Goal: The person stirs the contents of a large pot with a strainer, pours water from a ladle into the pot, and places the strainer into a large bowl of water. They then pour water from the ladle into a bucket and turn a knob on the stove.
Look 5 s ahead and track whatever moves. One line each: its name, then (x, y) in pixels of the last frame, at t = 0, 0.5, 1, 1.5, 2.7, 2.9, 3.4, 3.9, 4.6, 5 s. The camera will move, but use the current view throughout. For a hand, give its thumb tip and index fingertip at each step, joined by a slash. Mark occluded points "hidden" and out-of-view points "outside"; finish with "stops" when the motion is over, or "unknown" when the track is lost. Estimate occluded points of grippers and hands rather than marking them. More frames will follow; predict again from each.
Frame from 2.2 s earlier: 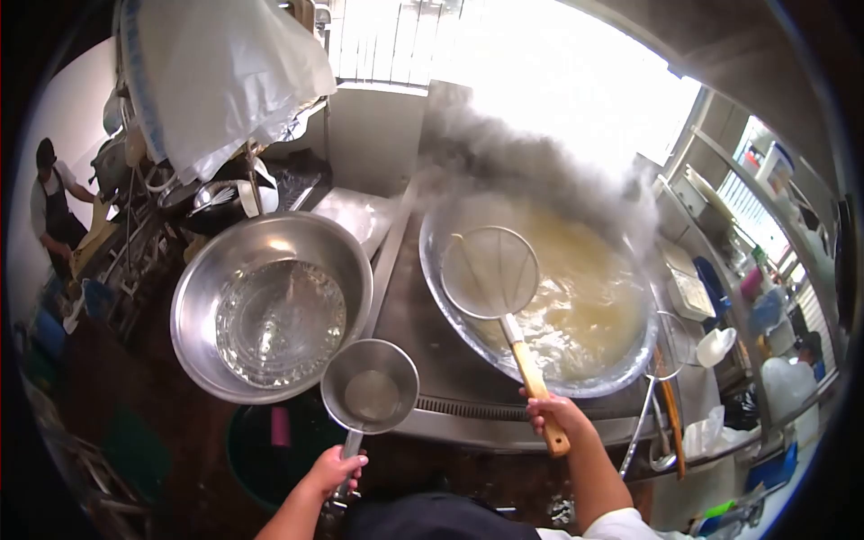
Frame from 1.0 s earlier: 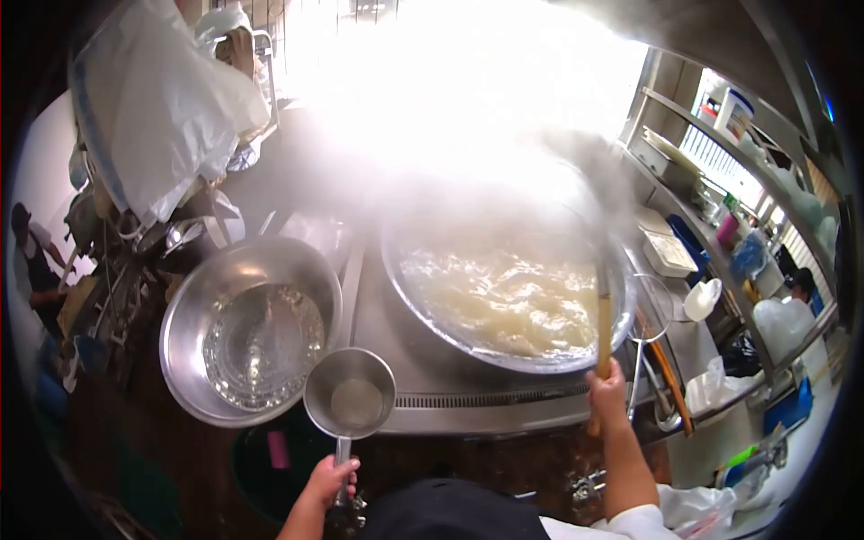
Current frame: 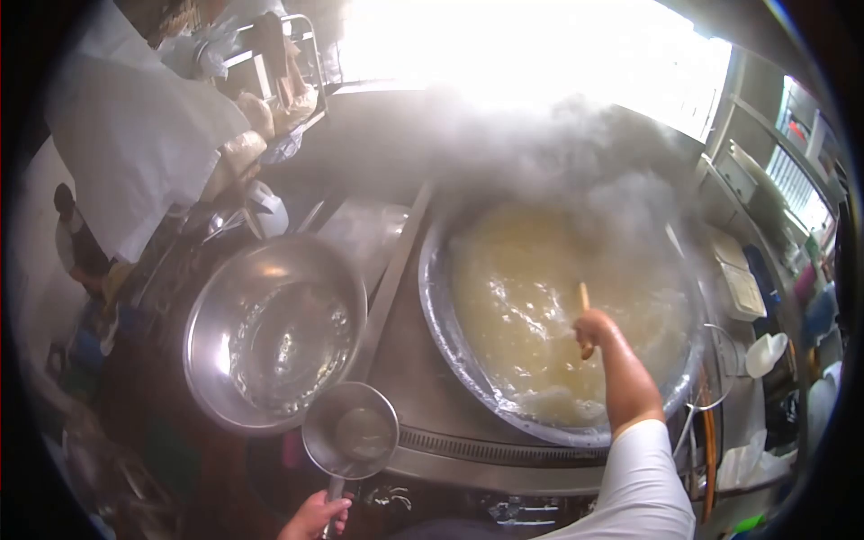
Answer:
wire mesh strainer with wooden handle: (582, 286) (524, 331) (506, 390) (487, 383) (617, 358) (579, 358) (523, 381) (511, 422) (524, 399) (679, 358)
right hand: (576, 327)/(576, 328) (532, 390)/(531, 386) (521, 510)/(523, 487) (511, 528)/(522, 503) (607, 406)/(609, 404) (579, 413)/(582, 413) (551, 479)/(548, 465) outside/(518, 523) outside/(527, 525) (635, 472)/(644, 464)

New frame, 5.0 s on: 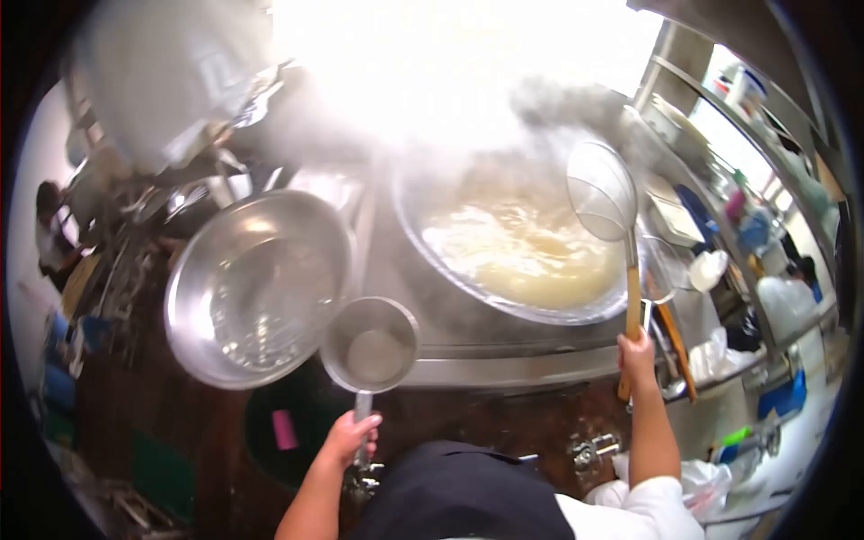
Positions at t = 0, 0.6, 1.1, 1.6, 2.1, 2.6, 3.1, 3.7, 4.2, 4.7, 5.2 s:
wire mesh strainer with wooden handle: (628, 235) (604, 267) (552, 252) (525, 265) (638, 214) (577, 216) (524, 198) (471, 284) (449, 313) (448, 313) (481, 319)
steel dipper ladle: (370, 348) (369, 347) (372, 347) (372, 347) (368, 347) (365, 350) (368, 348) (348, 315) (261, 411) (297, 428) (303, 415)
left hand: (379, 416)/(375, 417) (377, 415)/(374, 414) (377, 415)/(375, 414) (377, 416)/(376, 415) (377, 417)/(375, 416) (381, 416)/(378, 416) (381, 415)/(378, 414) (347, 419)/(342, 407) (262, 497)/(261, 483) (313, 477)/(308, 474) (325, 457)/(322, 454)
right hand: (620, 334)/(625, 327) (601, 303)/(603, 307) (572, 307)/(571, 309) (572, 342)/(561, 339) (628, 270)/(628, 272) (568, 236)/(570, 239) (547, 242)/(546, 244) (557, 401)/(551, 374) (564, 410)/(554, 376) (559, 420)/(553, 382) (581, 463)/(583, 422)

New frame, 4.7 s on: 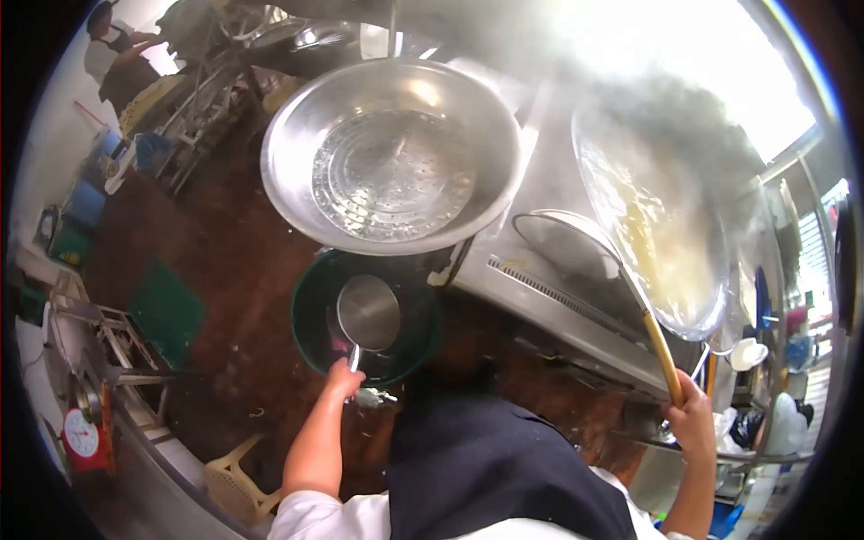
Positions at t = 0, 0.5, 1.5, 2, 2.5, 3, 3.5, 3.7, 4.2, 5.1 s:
wire mesh strainer with wooden handle: (620, 267) (650, 288) (619, 290) (615, 275) (620, 257) (617, 237) (613, 232) (613, 233) (615, 236) (616, 248)
steel dipper ladle: (367, 315) (379, 302) (388, 312) (413, 333) (519, 187) (544, 135) (580, 139) (599, 142) (599, 144) (582, 142)
left hand: (362, 374)/(356, 368) (384, 356)/(379, 351) (404, 357)/(397, 356) (430, 408)/(421, 400) (488, 327)/(471, 305) (488, 186)/(478, 175) (518, 175)/(511, 164) (533, 173)/(528, 158) (535, 172)/(533, 156) (502, 174)/(508, 157)
right hand: (669, 405)/(676, 370) (677, 448)/(688, 414) (666, 418)/(671, 386) (655, 394)/(658, 368) (687, 366)/(687, 341) (694, 354)/(694, 328) (695, 350)/(699, 320) (695, 350)/(700, 320) (695, 358)/(696, 329) (678, 373)/(685, 346)

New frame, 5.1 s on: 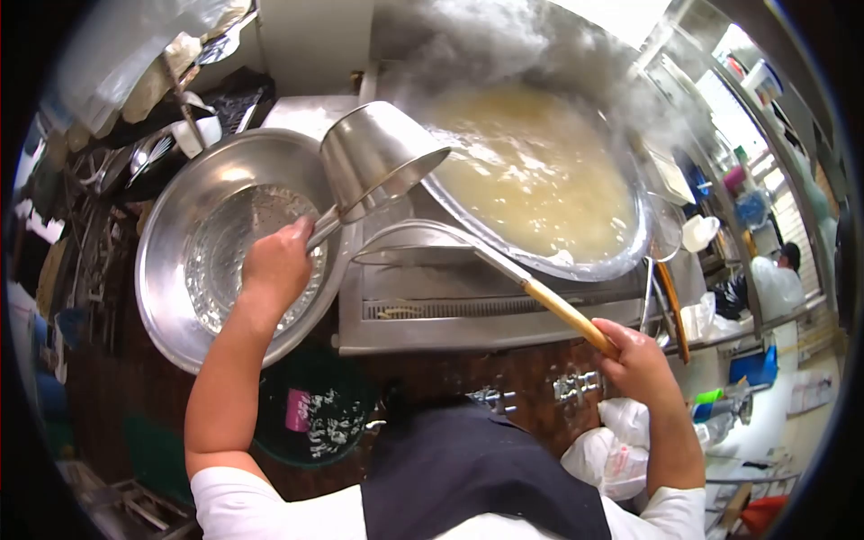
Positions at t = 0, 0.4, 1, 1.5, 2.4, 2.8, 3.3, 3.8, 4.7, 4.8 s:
wire mesh strainer with wooden handle: (475, 248) (519, 264) (693, 260) (659, 257) stops
steel dipper ladle: (378, 162) (319, 172) (272, 315) (282, 405) (246, 413) (237, 425) (250, 433) (253, 443) stops
left hand: (307, 250)/(306, 228) (303, 274)/(293, 257) (327, 407)/(311, 392) (354, 477)/(334, 464) (297, 506)/(283, 487) (303, 508)/(286, 494) (320, 510)/(303, 497) (327, 517)/(310, 504) stops
right hand: (601, 356)/(599, 321) (642, 395)/(648, 353) (660, 312)/(661, 314) (623, 310)/(644, 296) (451, 302)/(460, 301) (386, 313)/(393, 310) (362, 307)/(364, 305) (364, 309)/(366, 311) (372, 318)/(371, 314) (379, 314)/(376, 310)

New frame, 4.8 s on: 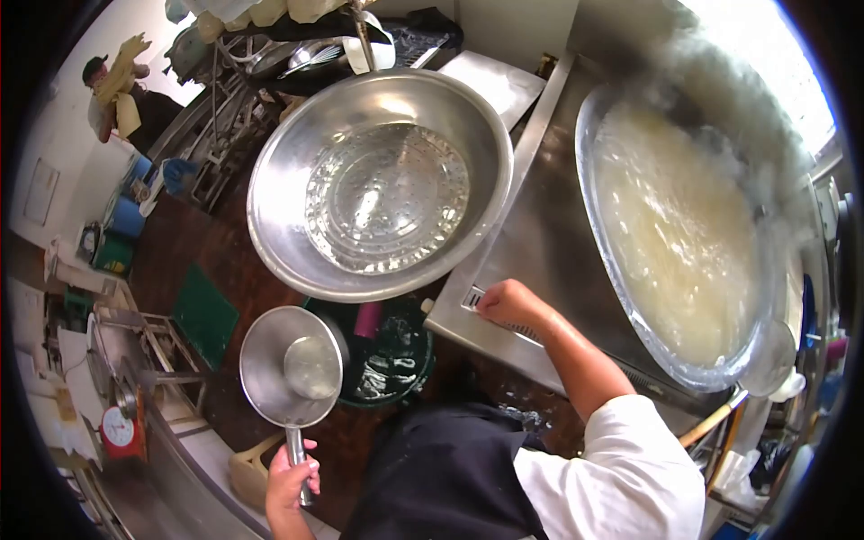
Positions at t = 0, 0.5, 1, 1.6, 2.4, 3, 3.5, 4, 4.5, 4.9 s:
steel dipper ladle: (292, 370) (255, 381) (239, 403) (327, 352) (375, 374) (570, 364) (601, 92) (618, 191) (624, 261) (573, 269)
pale noodle scrap: hidden (321, 349) (212, 222) hidden hidden hidden hidden hidden hidden hidden
left hand: (314, 462)/(309, 443) (282, 453)/(279, 441) (259, 460)/(260, 451) (315, 401)/(312, 398) (369, 444)/(365, 433) (493, 513)/(516, 485) (455, 345)/(470, 326) (536, 191)/(552, 200) (574, 293)/(577, 314) (555, 345)/(553, 323)
right hand: (483, 311)/(482, 305) (319, 337)/(321, 333) (199, 210)/(205, 188) (373, 401)/(381, 393) (473, 442)/(476, 428) (541, 441)/(530, 433) (607, 79)/(604, 93) (599, 254)/(607, 264) (605, 339)/(594, 331) (561, 333)/(559, 328)

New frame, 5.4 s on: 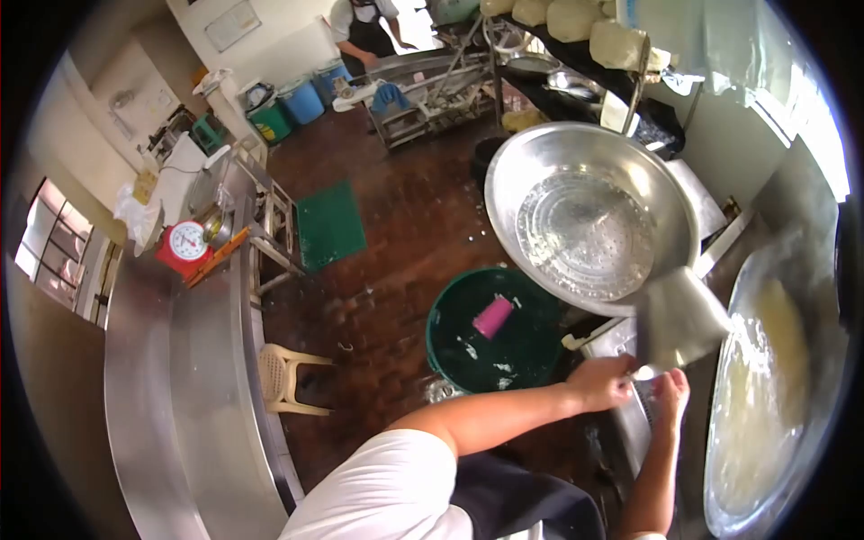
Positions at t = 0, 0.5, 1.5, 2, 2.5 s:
steel dipper ladle: (678, 324) (464, 338) (558, 389) (692, 383) (673, 372)
left hand: (628, 379)/(629, 362) (423, 402)/(417, 398) (421, 354)/(417, 357) (409, 404)/(402, 404) (422, 515)/(412, 516)
right hand: (657, 369)/(660, 363) (496, 395)/(498, 386) (528, 475)/(533, 466) (642, 445)/(644, 442) (651, 422)/(656, 420)

